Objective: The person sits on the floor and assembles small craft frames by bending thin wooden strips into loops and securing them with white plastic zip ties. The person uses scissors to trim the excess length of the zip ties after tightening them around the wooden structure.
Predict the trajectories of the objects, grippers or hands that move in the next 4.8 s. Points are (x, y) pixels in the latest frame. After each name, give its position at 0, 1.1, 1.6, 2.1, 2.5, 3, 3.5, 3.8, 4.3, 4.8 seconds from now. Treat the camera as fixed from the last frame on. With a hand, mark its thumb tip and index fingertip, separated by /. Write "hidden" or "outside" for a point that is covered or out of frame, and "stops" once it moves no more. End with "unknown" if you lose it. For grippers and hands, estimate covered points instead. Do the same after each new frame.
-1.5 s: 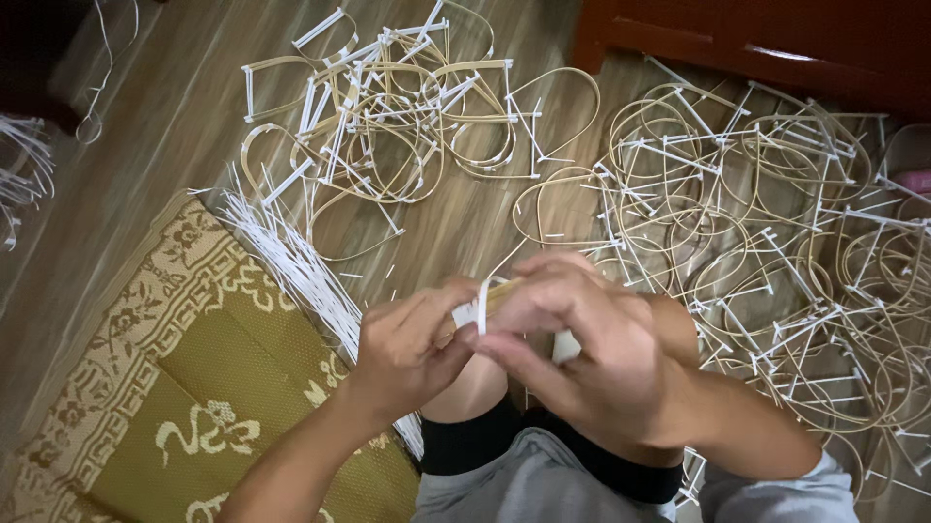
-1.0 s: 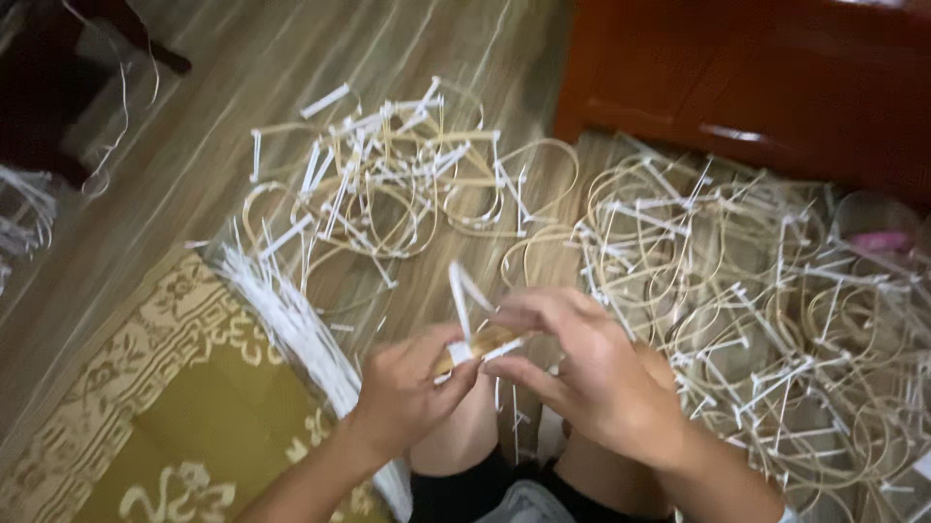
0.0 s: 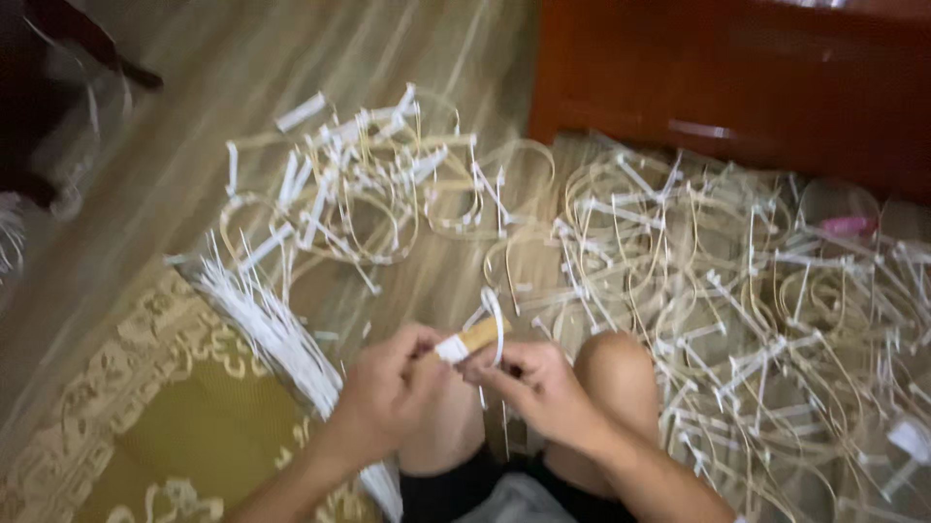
bent wooden loop frame with white crossbars: (457, 346) (455, 361) (454, 367) (447, 352) (435, 325) (458, 366) (457, 367) (425, 376) (455, 387) (445, 342)
long white plastic strip: (498, 323) (509, 362) (491, 366) (453, 385) (632, 318) (453, 366) (422, 329) (426, 321) (467, 384) (661, 309)
left hand: (446, 366)/(442, 349) (429, 368)/(429, 382) (434, 376)/(433, 374) (433, 366)/(422, 348) (422, 343)/(410, 321) (449, 379)/(433, 359) (443, 381)/(436, 361) (435, 379)/(398, 359) (449, 396)/(430, 369) (430, 351)/(420, 335)
right hand: (480, 375)/(471, 375) (453, 421)/(445, 422) (448, 415)/(441, 410) (450, 428)/(445, 417) (596, 311)/(589, 300) (460, 325)/(460, 330) (433, 334)/(429, 301) (455, 368)/(466, 347) (512, 423)/(511, 416) (732, 249)/(730, 229)

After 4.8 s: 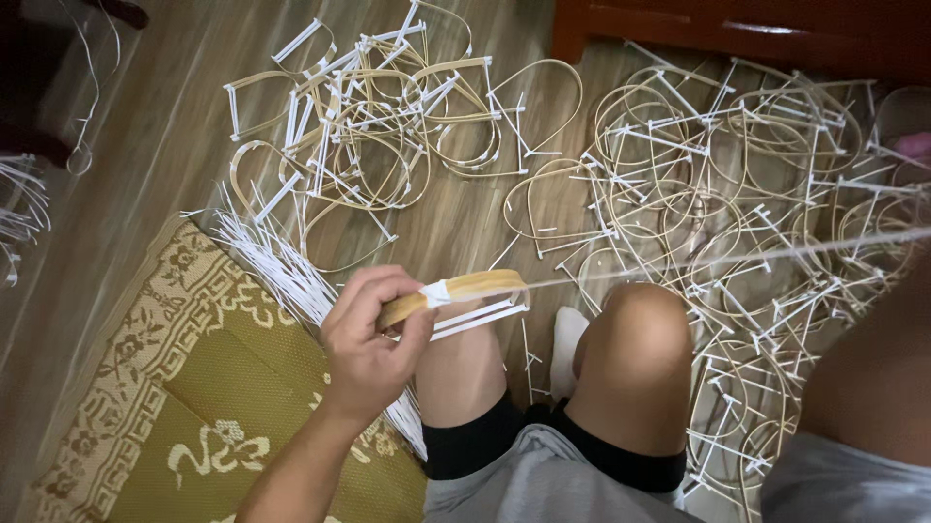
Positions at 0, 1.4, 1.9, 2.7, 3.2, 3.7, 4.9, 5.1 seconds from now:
bent wooden loop frame with white crossbars: (442, 293) (227, 244) (476, 311) (468, 329) (471, 324) stops
long white plastic strip: (698, 263) (443, 255) (616, 361) (630, 312) (630, 398) (600, 447) (562, 443) (560, 444)
left hand: (426, 304)/(414, 287) (181, 277)/(168, 273) (474, 326)/(463, 298) (481, 338)/(467, 313) (469, 338)/(457, 314) (471, 345)/(460, 319) stops
right hand: (807, 183)/(807, 154) (741, 239)/(722, 226) (516, 289)/(513, 276) (486, 309)/(486, 286) (500, 341)/(500, 324) (508, 375)/(518, 350) (504, 368)/(517, 346) (503, 378)/(513, 351)

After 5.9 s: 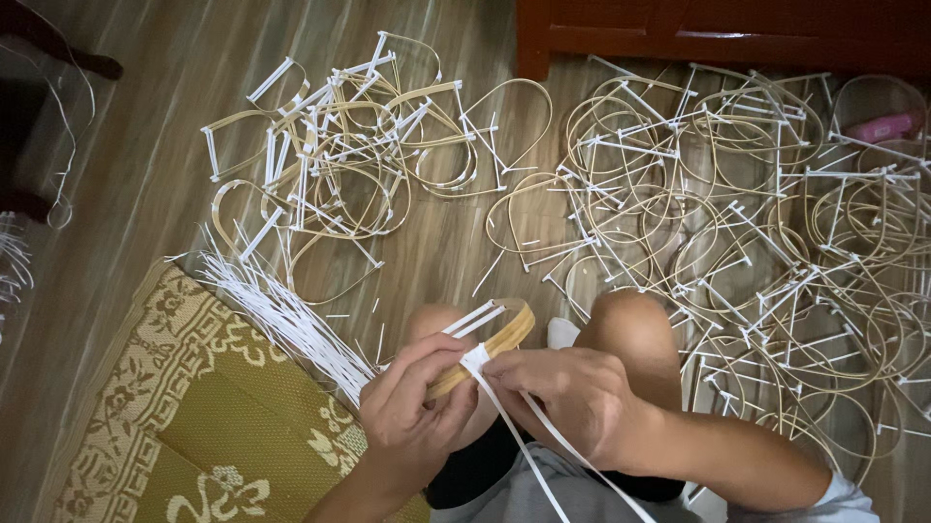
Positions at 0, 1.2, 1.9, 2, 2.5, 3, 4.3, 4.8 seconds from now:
long white plastic strip: (579, 458) (594, 458) (594, 460) (598, 458) (591, 463) (587, 458) (558, 464) (558, 464)
right hand: (488, 387)/(511, 371) (495, 386)/(529, 385) (496, 387)/(530, 382) (494, 390)/(528, 380) (496, 401)/(520, 380) (499, 390)/(516, 363) (500, 391)/(529, 377) (501, 399)/(528, 380)

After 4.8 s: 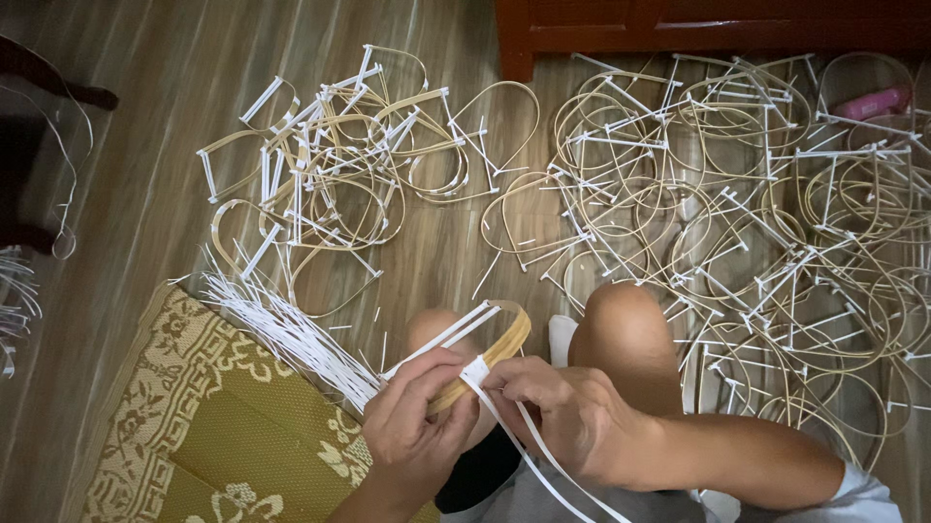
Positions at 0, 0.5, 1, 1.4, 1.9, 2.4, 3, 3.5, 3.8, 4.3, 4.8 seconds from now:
right hand: (495, 402)/(518, 382) (498, 396)/(515, 382) (490, 389)/(526, 379) (480, 399)/(518, 378) (490, 408)/(503, 383) (503, 417)/(495, 398) (496, 412)/(491, 386) (499, 414)/(502, 387) (492, 407)/(499, 380) (498, 402)/(496, 383) (488, 366)/(472, 339)

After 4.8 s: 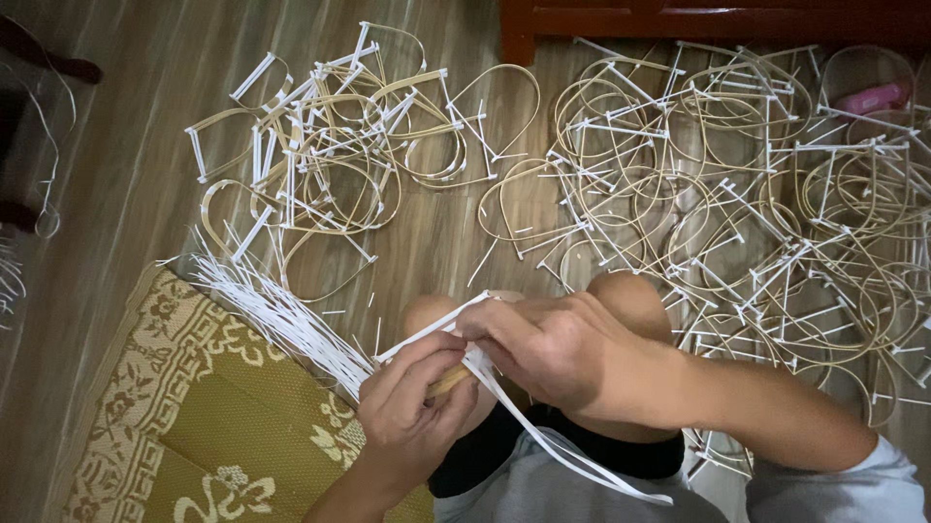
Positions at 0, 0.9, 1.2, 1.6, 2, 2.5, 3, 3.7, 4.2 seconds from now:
bent wooden loop frame with white crossbars: (465, 363) (470, 356) (464, 344) (467, 335) (470, 341) (458, 333) stops
long white plastic strip: (560, 453) (514, 206) (498, 400) (489, 405) (489, 305) (493, 387) (487, 389) (479, 415) (483, 413)
left hand: (471, 370)/(456, 349) (466, 369)/(453, 354) (460, 355)/(450, 336) (461, 350)/(450, 330) (469, 357)/(455, 338) (454, 347)/(437, 329) (450, 352)/(434, 330) (447, 354)/(431, 332) (450, 357)/(438, 341)
right hand: (494, 352)/(478, 324) (636, 77)/(631, 55) (535, 327)/(515, 314) (519, 433)/(493, 402) (513, 284)/(519, 273) (542, 419)/(533, 413) (520, 408)/(537, 402) (497, 360)/(465, 357) (500, 372)/(489, 358)

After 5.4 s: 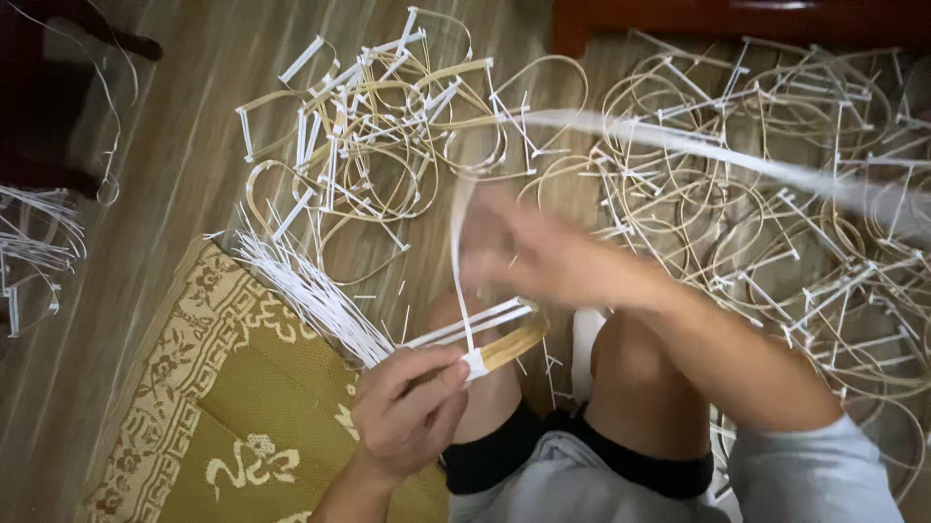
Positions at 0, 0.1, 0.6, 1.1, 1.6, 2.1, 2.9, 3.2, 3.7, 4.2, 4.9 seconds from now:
bent wooden loop frame with white crossbars: (476, 356) (476, 357) (454, 355) (450, 334) (458, 337) (452, 340) (451, 347) (448, 351) (461, 332) (451, 345) (434, 305)
long white plastic strip: (487, 153) (518, 162) (641, 357) (616, 393) (605, 417) (566, 311) (458, 295) (458, 234) (405, 325) (442, 318) (266, 361)
left hand: (467, 372)/(465, 362) (465, 370)/(468, 362) (450, 368)/(428, 356) (433, 344)/(434, 333) (438, 358)/(435, 335) (463, 348)/(437, 326) (472, 352)/(442, 323) (467, 353)/(444, 315) (452, 356)/(450, 332) (465, 360)/(457, 350) (306, 357)/(319, 358)
right hand: (484, 262)/(473, 213) (484, 326)/(461, 298) (516, 379)/(498, 374) (534, 406)/(509, 394) (496, 377)/(486, 367) (475, 400)/(462, 376) (451, 322)/(435, 297) (442, 341)/(425, 321) (441, 448)/(427, 437) (480, 360)/(457, 301) (469, 301)/(467, 285)

